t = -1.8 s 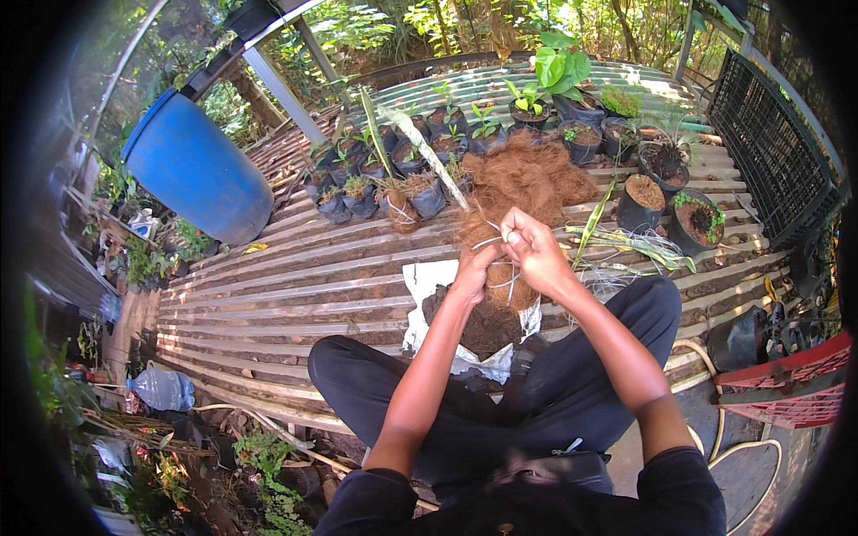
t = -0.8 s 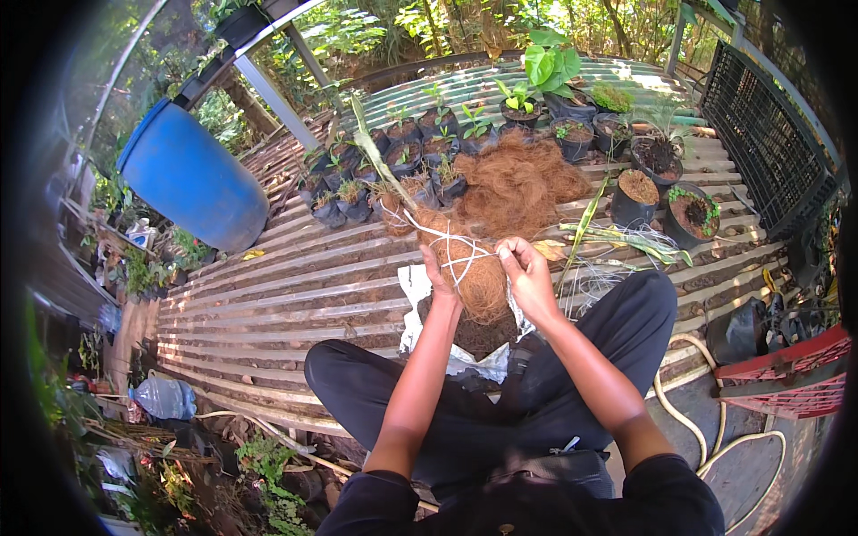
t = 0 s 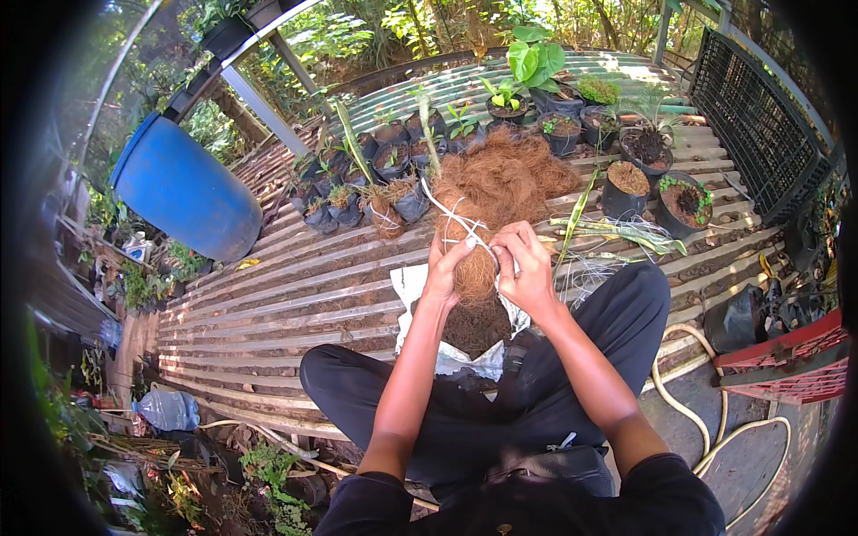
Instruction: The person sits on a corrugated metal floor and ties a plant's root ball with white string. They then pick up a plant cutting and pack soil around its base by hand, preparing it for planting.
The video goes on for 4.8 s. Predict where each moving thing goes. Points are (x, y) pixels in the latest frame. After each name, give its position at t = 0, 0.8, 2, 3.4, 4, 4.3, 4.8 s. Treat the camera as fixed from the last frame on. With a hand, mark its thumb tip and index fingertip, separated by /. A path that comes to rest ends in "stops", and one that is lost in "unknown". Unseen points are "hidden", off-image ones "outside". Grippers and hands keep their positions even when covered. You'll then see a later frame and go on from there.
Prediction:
snake plant with coir-wrapped root ball: (464, 244) (448, 234) (449, 236) (462, 234) (459, 234) stops
left hand: (470, 241)/(462, 219) (469, 242)/(421, 216) (472, 246)/(428, 215) (489, 257)/(437, 217) (487, 250)/(441, 217) stops
right hand: (502, 248)/(499, 243) (496, 254)/(494, 242) (493, 258)/(491, 248) (500, 251)/(506, 264) (496, 255)/(495, 266) (496, 269)/(496, 261) (498, 267)/(499, 255)

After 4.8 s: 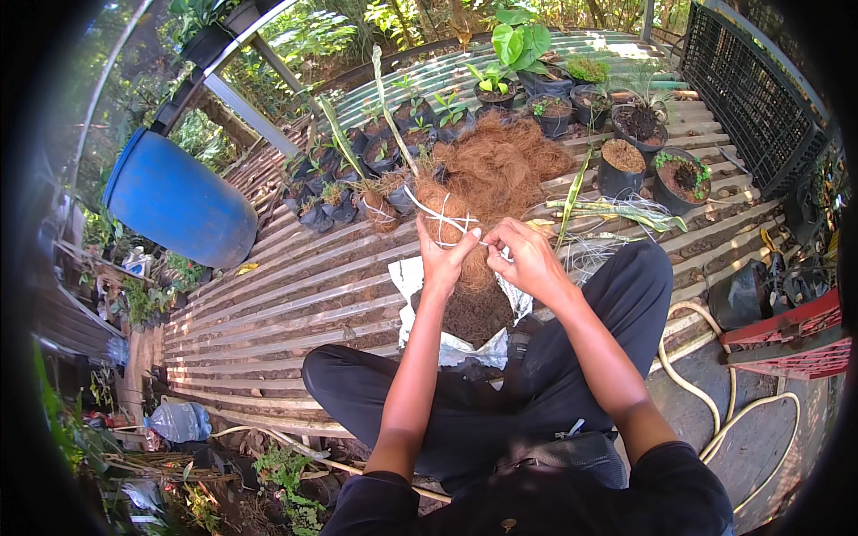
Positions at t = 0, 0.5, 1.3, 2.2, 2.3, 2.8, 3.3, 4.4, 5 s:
right hand: (494, 254)/(494, 242) (492, 254)/(495, 244) (501, 236)/(499, 231) (488, 258)/(490, 250) stops

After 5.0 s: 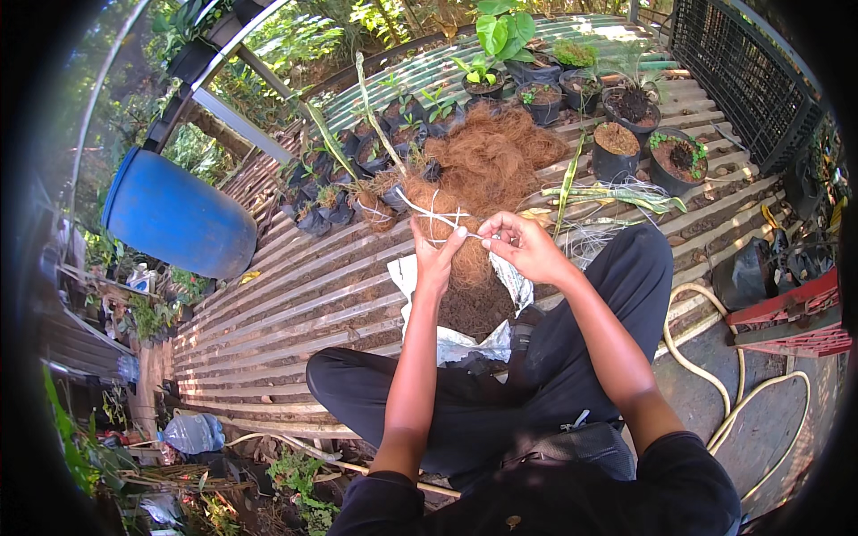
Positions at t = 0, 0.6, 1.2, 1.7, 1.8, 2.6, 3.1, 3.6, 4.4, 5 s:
snake plant with coir-wrapped root ball: (440, 217) (438, 222) (445, 221) (446, 219) (446, 219) (456, 225) (457, 224) (449, 219) (441, 222) (440, 221)
white string: (449, 221) (447, 224) (456, 224) (454, 220) (453, 222) (458, 220) (466, 223) (453, 220) (447, 223) (446, 223)
left hand: (461, 231)/(427, 206) (469, 235)/(427, 206) (457, 223)/(425, 208) (455, 218)/(421, 210) (456, 219)/(420, 209) (466, 220)/(425, 208) (460, 219)/(426, 207) (474, 226)/(452, 205) (473, 230)/(449, 209) (470, 228)/(447, 210)
right hand: (485, 247)/(485, 232) (481, 244)/(479, 235) (486, 244)/(490, 235) (492, 219)/(495, 207) (482, 238)/(487, 224) (476, 231)/(483, 238) (498, 225)/(502, 228) (490, 229)/(498, 229) (495, 249)/(491, 236) (491, 247)/(485, 232)

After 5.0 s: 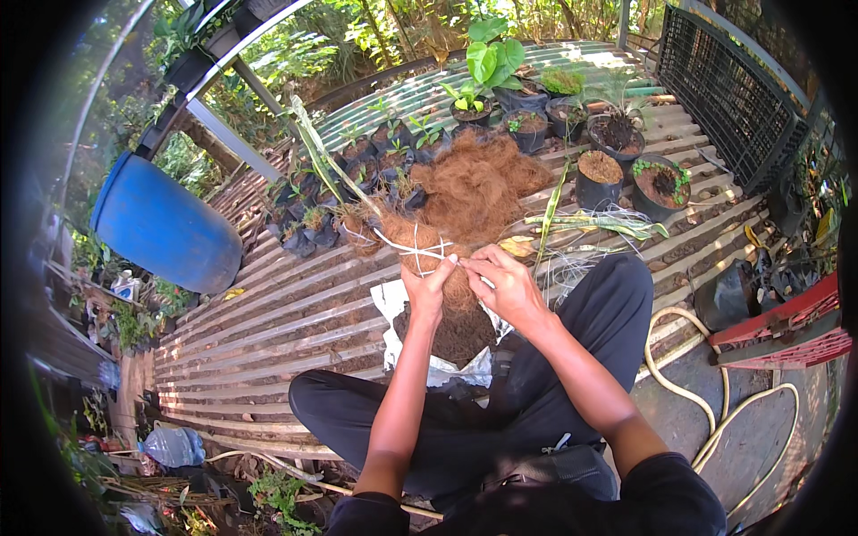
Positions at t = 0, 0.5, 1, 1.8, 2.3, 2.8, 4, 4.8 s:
snake plant with coir-wrapped root ball: (424, 249) (423, 249) (427, 249) (432, 249) (432, 248) (434, 246) (434, 248) (449, 244)
white string: (429, 252) (428, 252) (432, 252) (440, 254) (440, 253) (443, 252) (445, 255) (453, 241)
left hand: (453, 257)/(431, 239) (453, 255)/(426, 239) (457, 257)/(430, 239) (462, 263)/(440, 240) (462, 264)/(440, 241) (463, 261)/(446, 240) (448, 252)/(428, 235) (443, 243)/(420, 232)
right hand: (473, 277)/(467, 262) (472, 273)/(470, 261) (474, 272)/(474, 262) (476, 282)/(473, 277) (477, 284)/(478, 280) (480, 279)/(485, 268) (473, 263)/(474, 269) (483, 253)/(474, 243)

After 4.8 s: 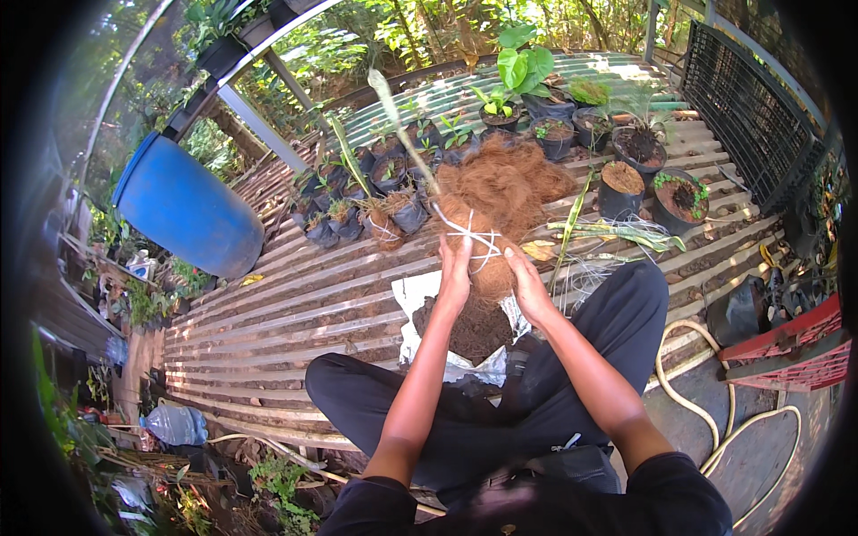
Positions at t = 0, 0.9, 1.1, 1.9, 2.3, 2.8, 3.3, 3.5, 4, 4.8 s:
snake plant with coir-wrapped root ball: (475, 241) (482, 248) (476, 252) (465, 255) (486, 247) (477, 247) (493, 246) (491, 244) (468, 237) (418, 224)
white string: (479, 239) (482, 248) (476, 250) (466, 255) (485, 246) (478, 246) (494, 245) (492, 245) (469, 241) (418, 231)
left hand: (469, 239)/(447, 228) (441, 228)/(441, 228) (432, 230)/(434, 236) (425, 233)/(421, 239) (437, 238)/(450, 233) (491, 252)/(481, 239) (505, 260)/(487, 240) (522, 274)/(497, 240) (500, 270)/(472, 234) (437, 252)/(424, 225)
right hand: (507, 252)/(498, 242) (521, 253)/(509, 241) (515, 257)/(503, 247) (506, 263)/(496, 251) (526, 253)/(512, 242) (537, 240)/(507, 240) (542, 248)/(521, 246) (548, 248)/(528, 243) (513, 235)/(512, 229) (417, 227)/(431, 205)

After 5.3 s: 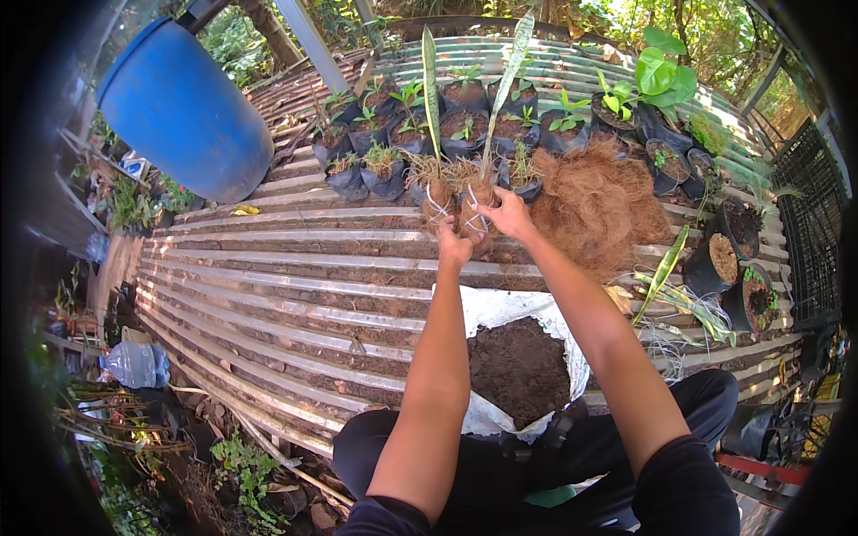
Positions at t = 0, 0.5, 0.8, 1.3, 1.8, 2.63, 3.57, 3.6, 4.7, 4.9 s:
left hand: (481, 237)/(455, 220) (466, 255)/(451, 242) (481, 253)/(468, 238) (486, 255)/(471, 235) (492, 258)/(474, 242) (590, 326)/(585, 312) (588, 338)/(587, 326) (587, 337)/(585, 326) (586, 330)/(585, 320) (594, 330)/(593, 319)
right hand: (475, 209)/(494, 187) (466, 214)/(485, 189) (466, 213)/(483, 190) (467, 212)/(482, 187) (492, 224)/(505, 208) (657, 315)/(661, 308) (636, 304)/(649, 288) (637, 302)/(649, 288) (666, 302)/(668, 306) (665, 298)/(666, 301)

